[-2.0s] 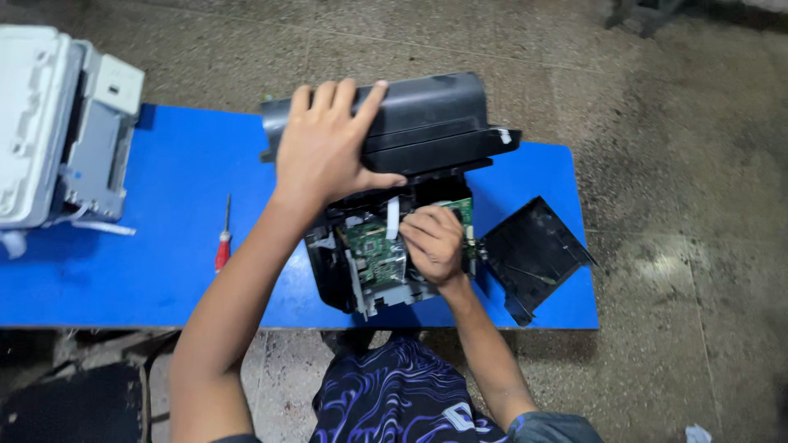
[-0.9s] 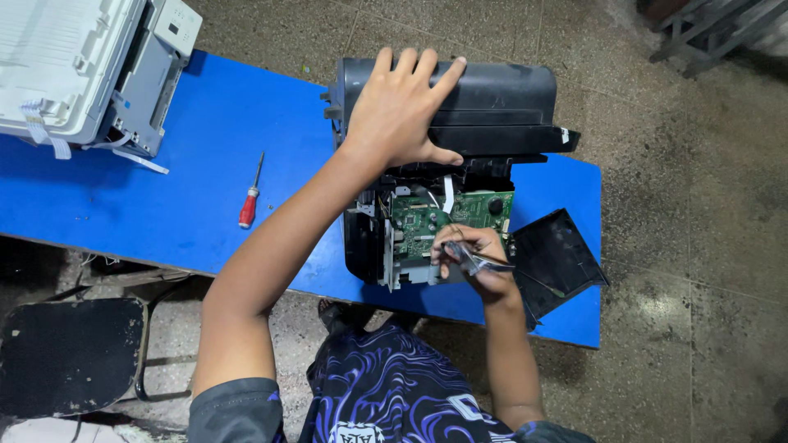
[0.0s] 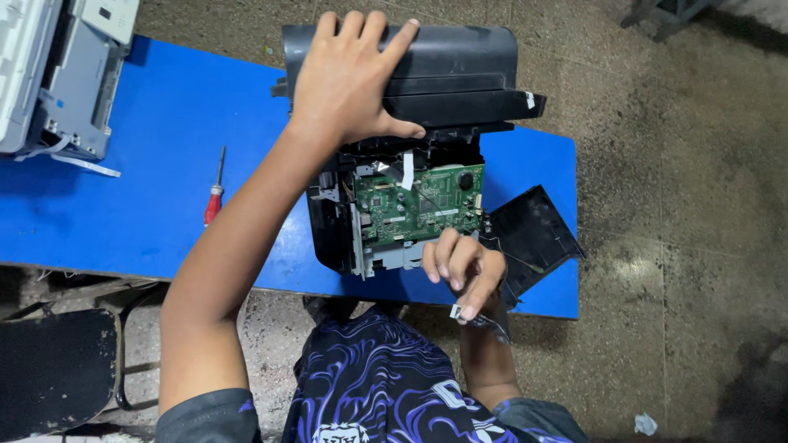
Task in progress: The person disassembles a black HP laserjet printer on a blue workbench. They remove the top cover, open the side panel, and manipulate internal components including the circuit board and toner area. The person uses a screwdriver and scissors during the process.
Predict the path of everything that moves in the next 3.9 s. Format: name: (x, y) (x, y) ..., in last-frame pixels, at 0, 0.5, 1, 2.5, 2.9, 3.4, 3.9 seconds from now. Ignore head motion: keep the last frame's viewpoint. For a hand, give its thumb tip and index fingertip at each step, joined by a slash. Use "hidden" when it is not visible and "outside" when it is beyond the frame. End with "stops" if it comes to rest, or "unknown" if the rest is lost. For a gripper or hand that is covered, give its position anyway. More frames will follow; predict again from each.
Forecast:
black flat cable: (480, 320) (508, 320) (424, 300) (398, 293) (369, 285) (389, 281) (283, 100)
right hand: (472, 322)/(469, 317) (483, 334)/(487, 333) (398, 323)/(379, 313) (397, 302)/(405, 299) (372, 310)/(368, 276) (380, 318)/(377, 303) (436, 274)/(429, 266)

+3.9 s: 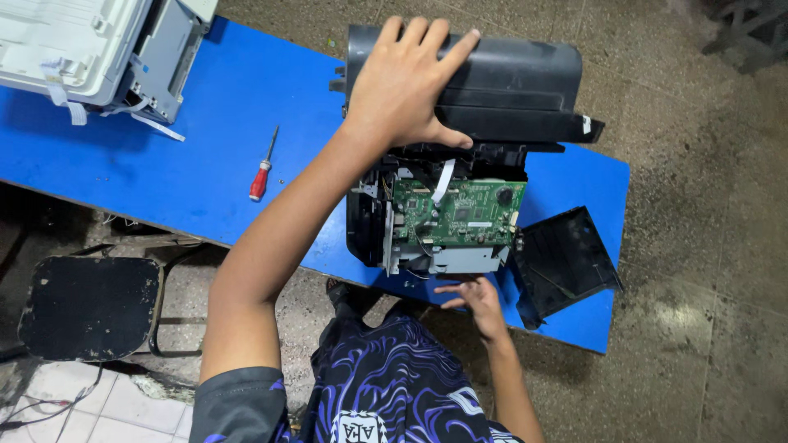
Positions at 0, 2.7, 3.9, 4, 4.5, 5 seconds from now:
black printer body: (437, 212) (448, 102) outside outside (428, 42) (434, 40)
black scanner top with control panel: (468, 89) outside outside outside outside outside
left hand: (462, 148)/(469, 27) outside (431, 0)/outside outside outside outside
right hand: (463, 283)/(457, 274) (499, 158)/(500, 149) (473, 34)/(469, 9) (470, 38)/(470, 13) (484, 7)/outside (495, 48)/(530, 11)

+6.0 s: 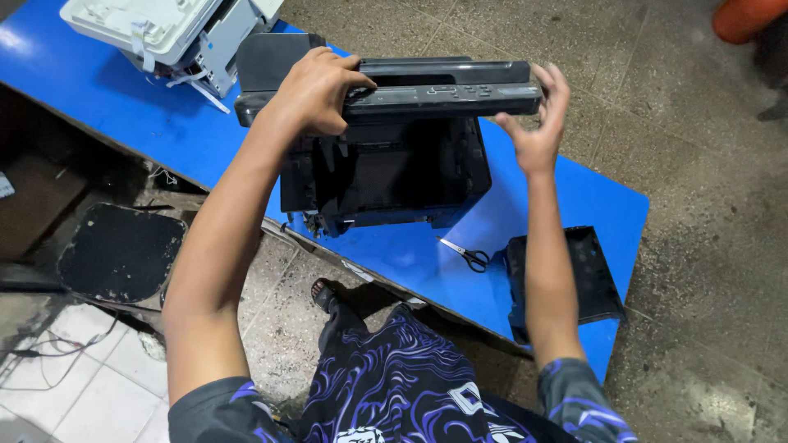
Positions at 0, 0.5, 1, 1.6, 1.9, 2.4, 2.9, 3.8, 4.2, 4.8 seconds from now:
black scanner top with control panel: (388, 86) (390, 52) (393, 34) (408, 46) (408, 55) (411, 87) (408, 113) (403, 115) (396, 86) (387, 45)
green-handled screwdriver: (557, 306) (557, 306) (557, 306) (557, 306) (557, 306) (557, 306) (555, 303) (553, 299) (554, 239) (474, 117)
left hand: (334, 122)/(370, 86) (338, 83)/(370, 48) (350, 68)/(382, 24) (359, 89)/(395, 32) (360, 101)/(398, 40) (365, 136)/(407, 64) (375, 181)/(420, 98) (361, 164)/(407, 92) unknown
right hand: (492, 124)/(548, 71) (498, 66)/(513, 50) (510, 46)/(553, 37) (310, 125)/(317, 99) (310, 128)/(325, 107) (315, 170)/(321, 161) (288, 297)/(291, 285) (556, 311)/(565, 304) (554, 250)/(559, 242) (476, 123)/(477, 116)

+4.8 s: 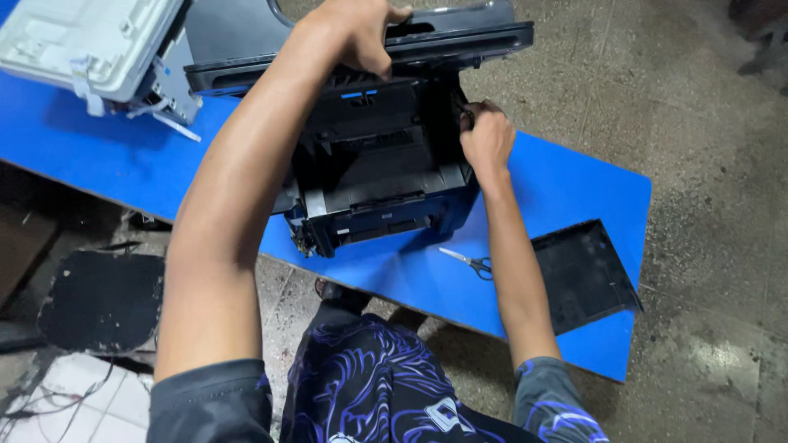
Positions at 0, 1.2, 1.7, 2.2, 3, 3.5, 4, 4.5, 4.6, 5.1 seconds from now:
black scanner top with control panel: (359, 43) (362, 34) (385, 107) (381, 113) (388, 119) (387, 115) (375, 129) (339, 138) (349, 146) (366, 142)
green-handled screwdriver: (465, 113) hidden hidden hidden hidden hidden (308, 211) (333, 189) (332, 186) (334, 152)
left hand: (378, 78)/(407, 8) (374, 70)/outside (406, 165)/(431, 82) (389, 161)/(422, 81) (393, 163)/(421, 83) (304, 195)/(298, 125) (303, 167)/(252, 112) (302, 145)/(263, 83) (298, 141)/(277, 92) (301, 126)/(265, 88)
right hand: (466, 117)/(467, 109) (463, 110)/(462, 103) (448, 134)/(450, 124) (441, 135)/(443, 124) (445, 132)/(450, 116) (429, 166)/(432, 153) (362, 194)/(369, 181) (332, 172)/(335, 168) (326, 178)/(328, 173) (318, 157)/(332, 146)

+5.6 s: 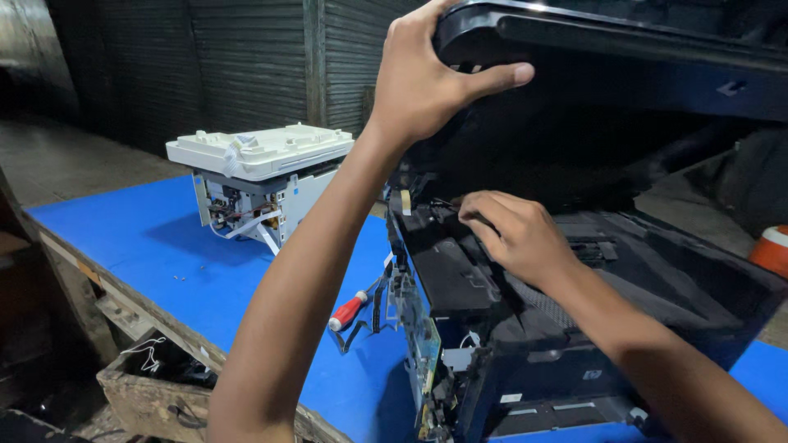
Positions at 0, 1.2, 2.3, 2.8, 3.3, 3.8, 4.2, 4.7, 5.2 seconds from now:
black scanner top with control panel: (597, 92) (558, 101) (561, 133) (556, 146) (559, 131) (565, 126) (569, 130) (568, 121) (562, 116)
green-handled screwdriver: (453, 206) (451, 216) hidden (451, 217) (451, 219) (450, 217) (451, 216) (452, 211) (446, 220)
left hand: (530, 72)/(497, 11) (451, 134)/(428, 51) (456, 135)/(430, 65) (450, 134)/(429, 91) (458, 138)/(432, 66) (456, 138)/(424, 58) (455, 139)/(428, 63) (455, 136)/(427, 54) (459, 174)/(426, 68)
right hand: (467, 223)/(468, 211) (459, 236)/(458, 221) (463, 239)/(467, 228) (461, 239)/(464, 228) (461, 240)/(462, 225) (460, 238)/(460, 224) (460, 236)/(462, 224) (460, 230)/(463, 217) (459, 245)/(459, 230)

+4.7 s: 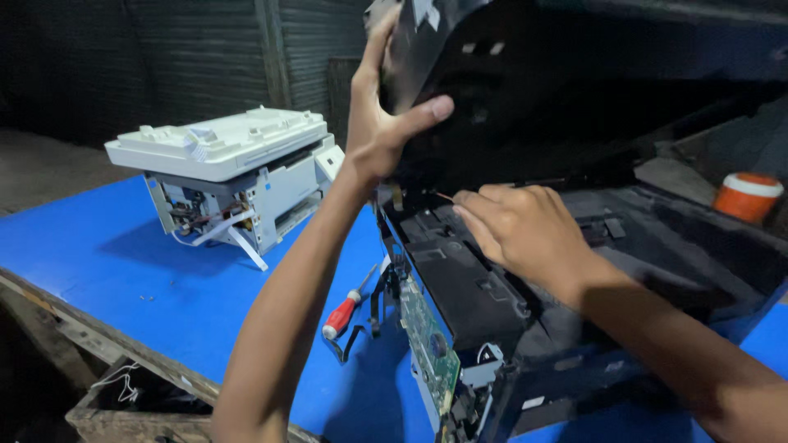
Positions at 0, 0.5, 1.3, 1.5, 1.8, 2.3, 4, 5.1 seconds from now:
black scanner top with control panel: (579, 86) (576, 81) (617, 115) (617, 108) (596, 111) (630, 127) (581, 194) (553, 233)
green-handled screwdriver: (448, 197) (441, 206) (512, 232) (751, 262) hidden hidden hidden hidden
left hand: (449, 111)/(408, 13) (458, 156)/(411, 30) (508, 181)/(478, 6) (495, 175)/(460, 20) (455, 159)/(425, 43) (390, 165)/(391, 61) (425, 180)/(383, 233) (417, 219)/(375, 234)
right hand: (460, 217)/(461, 202) (458, 233)/(457, 216) (515, 247)/(518, 229) (725, 263)/(741, 244) outside outside outside/(768, 225) (721, 235)/(673, 236)

